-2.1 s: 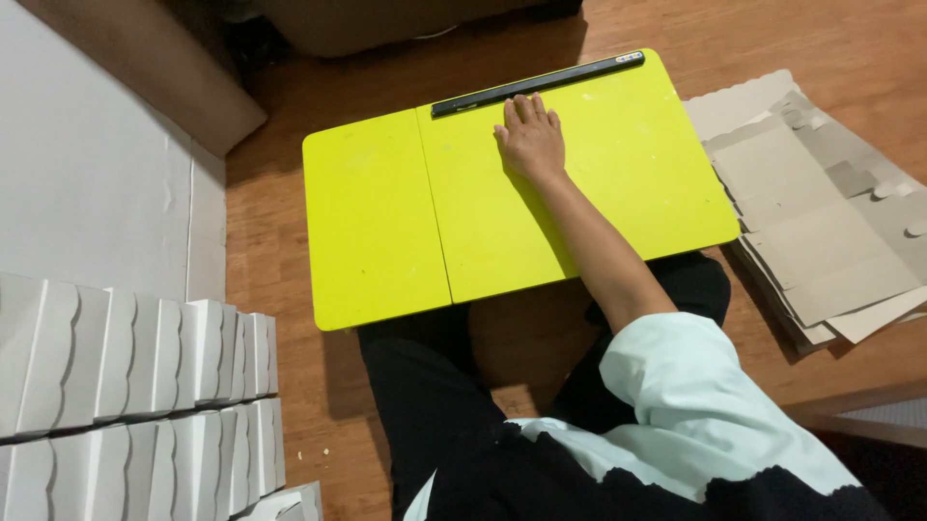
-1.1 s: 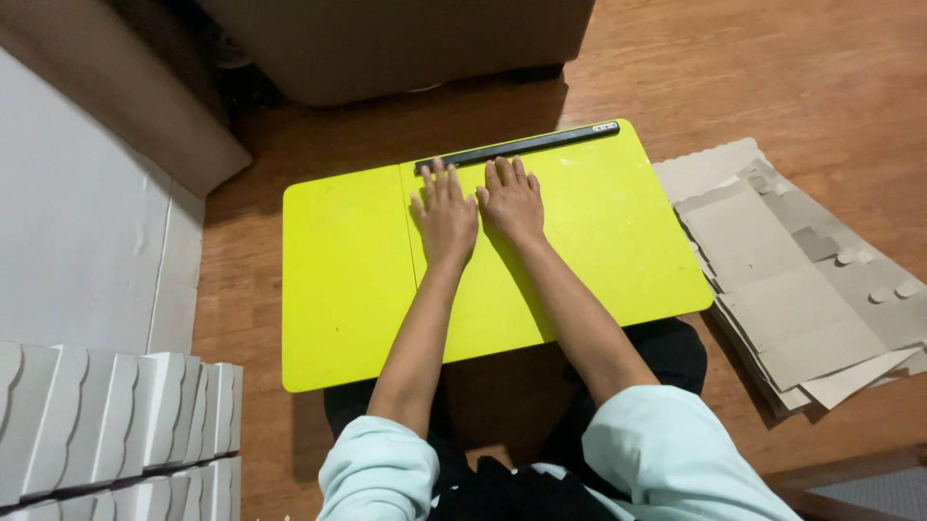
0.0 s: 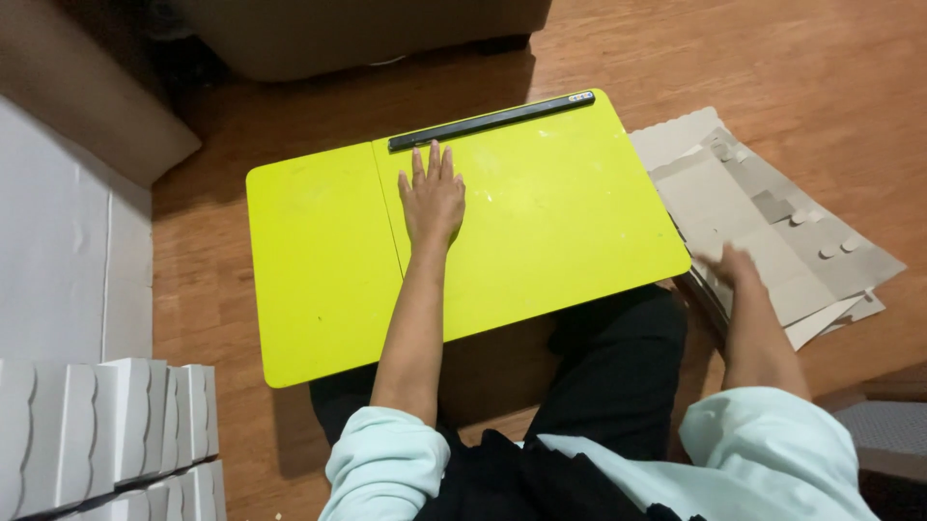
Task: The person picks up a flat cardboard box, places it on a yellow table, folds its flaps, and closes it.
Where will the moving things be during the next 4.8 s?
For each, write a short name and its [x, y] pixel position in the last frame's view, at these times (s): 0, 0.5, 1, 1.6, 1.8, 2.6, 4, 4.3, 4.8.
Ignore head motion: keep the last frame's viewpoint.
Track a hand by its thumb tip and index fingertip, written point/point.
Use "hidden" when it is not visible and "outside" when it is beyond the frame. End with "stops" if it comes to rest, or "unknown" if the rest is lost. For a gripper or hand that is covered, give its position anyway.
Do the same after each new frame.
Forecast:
die-cut cardboard box blank: hidden hidden hidden [720, 276] [742, 255] [712, 92] [458, 186] [459, 184] [459, 168]
left hand: [457, 176]/[447, 151] [459, 179]/[449, 153] [458, 180]/[445, 149] [456, 180]/[444, 149] [458, 179]/[445, 148] [460, 173]/[447, 146] [460, 286]/[445, 244] [445, 285]/[446, 245] [418, 235]/[410, 200]
right hand: [689, 251]/[722, 244] [689, 289]/[708, 283] [714, 298]/[715, 286] [740, 280]/[728, 275] [776, 250]/[769, 249] [775, 79]/[756, 63] [508, 270]/[490, 231] [541, 247]/[520, 216] [541, 200]/[535, 174]

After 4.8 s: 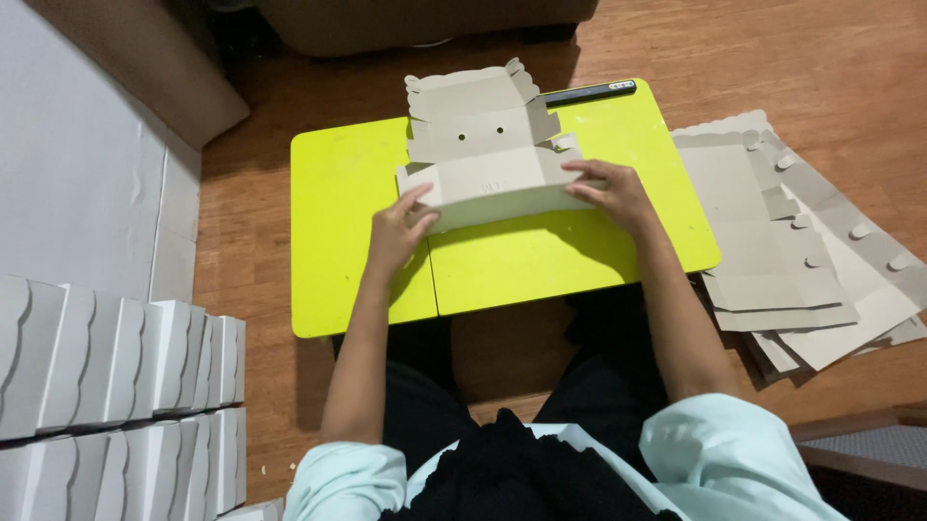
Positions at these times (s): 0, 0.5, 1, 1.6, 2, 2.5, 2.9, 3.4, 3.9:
left hand: [437, 220]/[433, 184] [443, 204]/[455, 166] [532, 214]/[539, 188] [531, 213]/[539, 188] [533, 213]/[541, 186] [520, 206]/[528, 184] [500, 199]/[508, 177] [481, 197]/[483, 173] [468, 199]/[471, 175]
right hand: [564, 195]/[561, 168] [560, 175]/[564, 147] [565, 177]/[566, 156] [572, 176]/[576, 160] [542, 198]/[536, 176] [541, 200]/[537, 177] [542, 200]/[535, 176] [541, 202]/[536, 179] [522, 209]/[517, 190]

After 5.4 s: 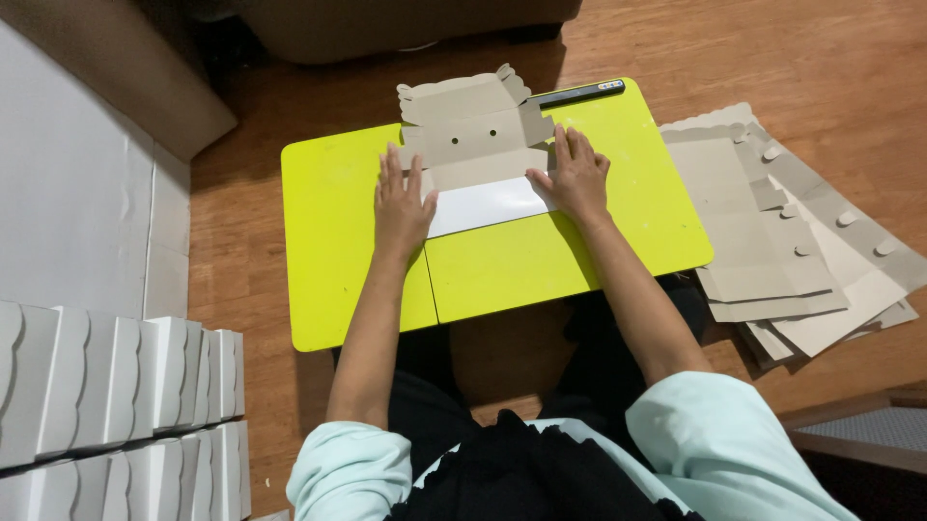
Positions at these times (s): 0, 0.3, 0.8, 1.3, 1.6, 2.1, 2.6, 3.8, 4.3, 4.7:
left hand: [435, 190]/[420, 158] [431, 186]/[410, 149] [413, 172]/[387, 126] [424, 178]/[407, 140] [428, 178]/[419, 150] [450, 180]/[445, 163] [452, 181]/[447, 166] [443, 179]/[444, 161] [424, 169]/[428, 155] [403, 169]/[391, 151]
right hand: [528, 169]/[554, 126] [526, 168]/[538, 132] [528, 169]/[538, 138] [530, 167]/[529, 145] [525, 171]/[520, 153] [518, 183]/[513, 161] [504, 158]/[499, 152] [575, 143]/[578, 124] [564, 161]/[569, 134] [565, 163]/[566, 135]

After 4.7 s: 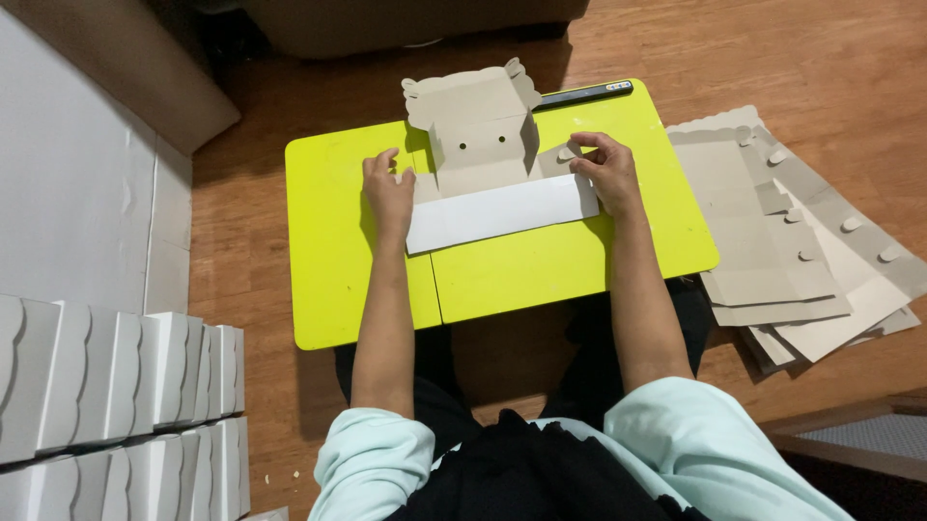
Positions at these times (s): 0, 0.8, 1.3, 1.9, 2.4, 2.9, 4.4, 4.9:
die-cut cardboard box blank: [485, 162] [486, 166] [487, 167] [485, 169] [487, 171] [488, 171] [498, 194] [494, 191]
left hand: [407, 169]/[396, 151] [424, 182]/[421, 153] [429, 189]/[430, 156] [421, 185]/[421, 158] [429, 189]/[439, 163] [440, 187]/[446, 169] [419, 220]/[392, 184] [426, 266]/[407, 230]
right hand: [571, 167]/[574, 137] [575, 161]/[573, 135] [575, 160]/[575, 131] [575, 156]/[572, 134] [568, 157]/[565, 144] [549, 167]/[525, 161] [551, 274]/[548, 276] [547, 276]/[540, 277]

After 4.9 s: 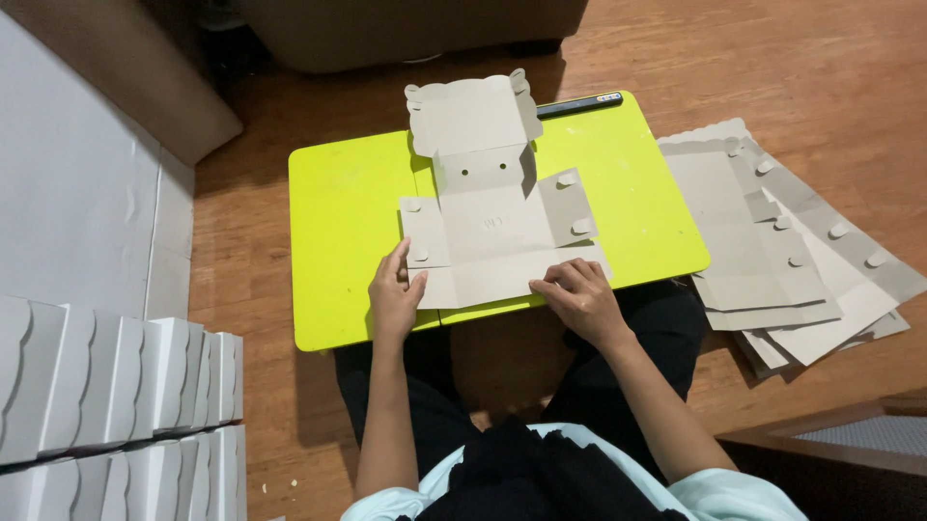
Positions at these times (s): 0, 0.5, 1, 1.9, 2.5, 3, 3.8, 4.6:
left hand: [422, 275]/[404, 240] [423, 273]/[384, 242] [470, 297]/[475, 270] [476, 303]/[474, 275] [487, 297]/[476, 278] [483, 281]/[474, 270] [479, 272]/[461, 224] [482, 273]/[466, 225]
right hand: [541, 285]/[534, 285] [537, 290]/[528, 288] [537, 293]/[529, 288] [568, 272]/[583, 241] [520, 285]/[512, 282] [504, 264]/[503, 265] [524, 234]/[578, 184] [501, 241]/[510, 207]

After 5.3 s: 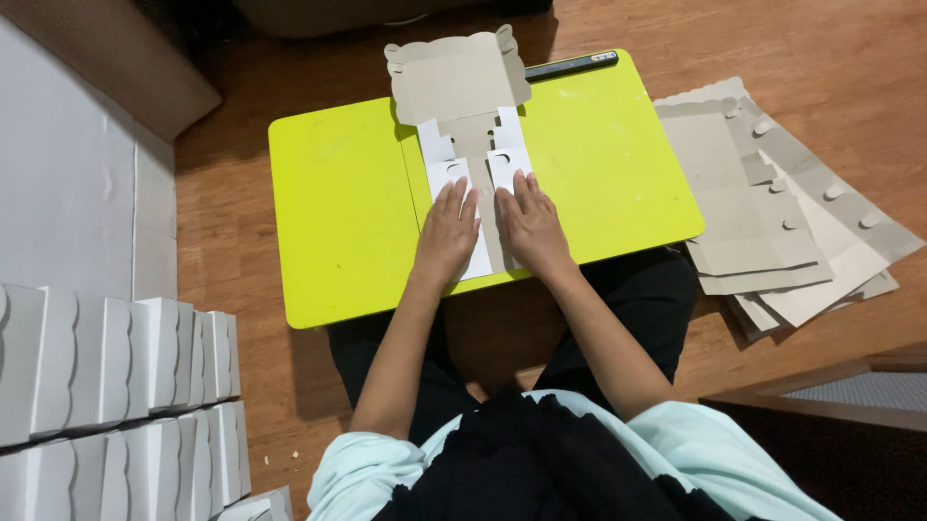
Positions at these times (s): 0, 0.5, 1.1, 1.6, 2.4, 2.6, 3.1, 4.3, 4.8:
die-cut cardboard box blank: [475, 166] [474, 170] [476, 168] [470, 181] [469, 189] [470, 191] [469, 192] [468, 207] [477, 218]
left hand: [479, 219]/[477, 194] [491, 222]/[473, 189] [451, 166]/[447, 154] [399, 128]/[384, 110] [413, 125]/[401, 115] [413, 129]/[409, 122] [420, 134]/[418, 120] [408, 133]/[408, 115] [412, 131]/[398, 110]
right hand: [502, 216]/[498, 197] [494, 206]/[502, 178] [495, 205]/[506, 175] [491, 225]/[500, 191] [508, 107]/[500, 97] [504, 110]/[496, 106] [492, 120]/[485, 119] [494, 136]/[486, 126] [495, 136]/[487, 130]

